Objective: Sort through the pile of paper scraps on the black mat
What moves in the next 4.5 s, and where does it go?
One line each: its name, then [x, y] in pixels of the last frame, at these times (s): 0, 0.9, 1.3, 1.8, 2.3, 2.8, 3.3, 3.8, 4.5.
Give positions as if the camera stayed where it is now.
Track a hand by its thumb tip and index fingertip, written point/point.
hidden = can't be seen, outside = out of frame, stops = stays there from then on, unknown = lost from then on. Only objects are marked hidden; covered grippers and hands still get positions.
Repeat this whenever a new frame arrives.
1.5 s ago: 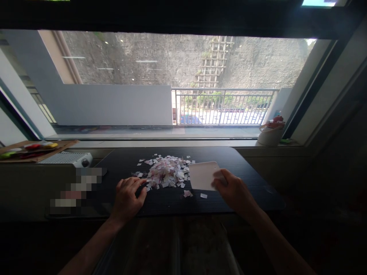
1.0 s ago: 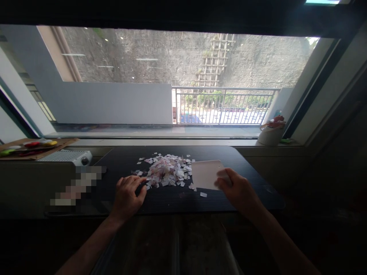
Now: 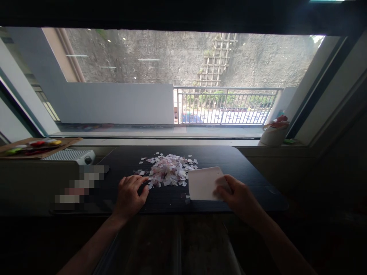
white plastic scraper card: [206, 184] [205, 196] [196, 192] [205, 197] [195, 196] [218, 187] [209, 191] [218, 192] [224, 196]
right hand: [218, 188]/[216, 188] [217, 199]/[215, 198] [205, 196]/[205, 196] [211, 203]/[212, 202] [202, 202]/[204, 202] [223, 196]/[225, 194] [220, 198]/[220, 197] [226, 200]/[226, 200] [233, 203]/[234, 203]

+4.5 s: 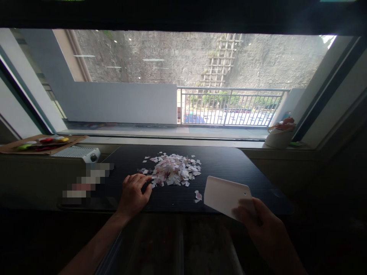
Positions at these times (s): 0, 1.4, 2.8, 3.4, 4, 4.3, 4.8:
white plastic scraper card: [228, 197] [221, 192] [231, 190] [228, 200] [223, 197] [225, 199] [208, 195]
right hand: [236, 205]/[237, 204] [233, 200]/[231, 198] [241, 195]/[240, 195] [240, 206]/[237, 204] [236, 202]/[233, 199] [237, 205]/[234, 203] [220, 202]/[221, 205]

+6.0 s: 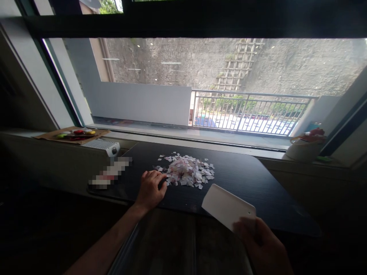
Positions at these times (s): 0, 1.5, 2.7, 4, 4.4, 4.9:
white plastic scraper card: [229, 209] [211, 207] [236, 201] [223, 182] [225, 185] [219, 185]
right hand: [234, 223]/[237, 224] [221, 215]/[221, 218] [249, 208]/[250, 211] [230, 188]/[229, 189] [234, 191]/[234, 193] [232, 190]/[232, 192]

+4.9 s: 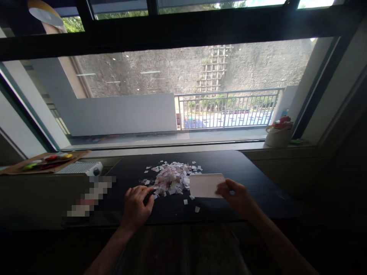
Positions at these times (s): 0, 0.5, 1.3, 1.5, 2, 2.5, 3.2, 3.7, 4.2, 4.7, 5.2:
white plastic scraper card: [207, 186] [203, 187] [205, 191] [212, 198] [213, 194] [214, 191] [226, 178] [213, 178] [210, 180] [212, 181] [213, 180]
left hand: [152, 194]/[154, 189] [155, 198]/[159, 194] [156, 197]/[158, 191] [156, 197]/[158, 192] [155, 196]/[157, 188] [151, 190]/[153, 191] [140, 186]/[143, 183] [148, 191]/[150, 189] [157, 196]/[160, 190] [181, 198]/[187, 193] [179, 199]/[184, 195]
right hand: [219, 189]/[219, 190] [213, 189]/[214, 189] [216, 194]/[217, 193] [224, 199]/[224, 198] [223, 196]/[222, 195] [224, 194]/[224, 196] [230, 183]/[230, 182] [220, 183]/[221, 184] [219, 184]/[219, 185] [221, 185]/[221, 186] [222, 184]/[221, 184]

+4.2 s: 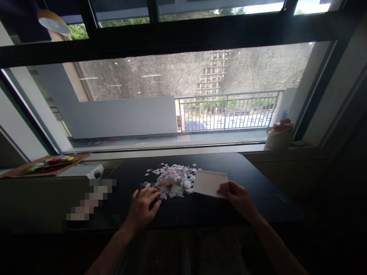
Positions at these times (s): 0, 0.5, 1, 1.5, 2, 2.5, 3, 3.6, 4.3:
white plastic scraper card: [210, 183] [213, 184] [214, 183] [215, 182] [217, 181] [213, 185] [220, 187] [224, 198] [219, 190]
left hand: [158, 200]/[160, 194] [182, 202]/[188, 197] [179, 203]/[185, 199] [189, 204]/[196, 197] [191, 203]/[197, 197] [174, 204]/[179, 197] [147, 198]/[149, 191] [149, 197]/[150, 192] [178, 209]/[185, 200]
right hand: [219, 188]/[220, 189] [222, 189]/[222, 190] [223, 188]/[222, 188] [226, 186]/[223, 186] [228, 185]/[225, 184] [223, 188]/[221, 188] [232, 189]/[229, 190] [237, 199]/[234, 201] [231, 193]/[229, 193]

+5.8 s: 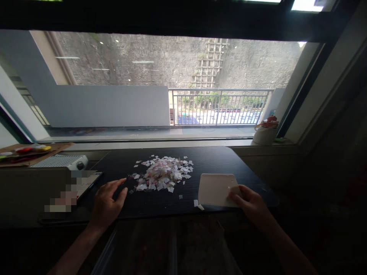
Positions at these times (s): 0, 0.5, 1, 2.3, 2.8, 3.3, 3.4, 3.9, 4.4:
white plastic scraper card: [218, 190] [217, 190] [213, 194] [195, 199] [193, 194] [196, 197] [195, 201] [163, 187] [155, 194]
right hand: [229, 192]/[228, 191] [228, 192]/[227, 193] [224, 195]/[222, 194] [204, 205]/[208, 203] [200, 201]/[202, 200] [201, 205]/[204, 204] [201, 208]/[205, 206] [173, 190]/[173, 191] [165, 195]/[168, 197]

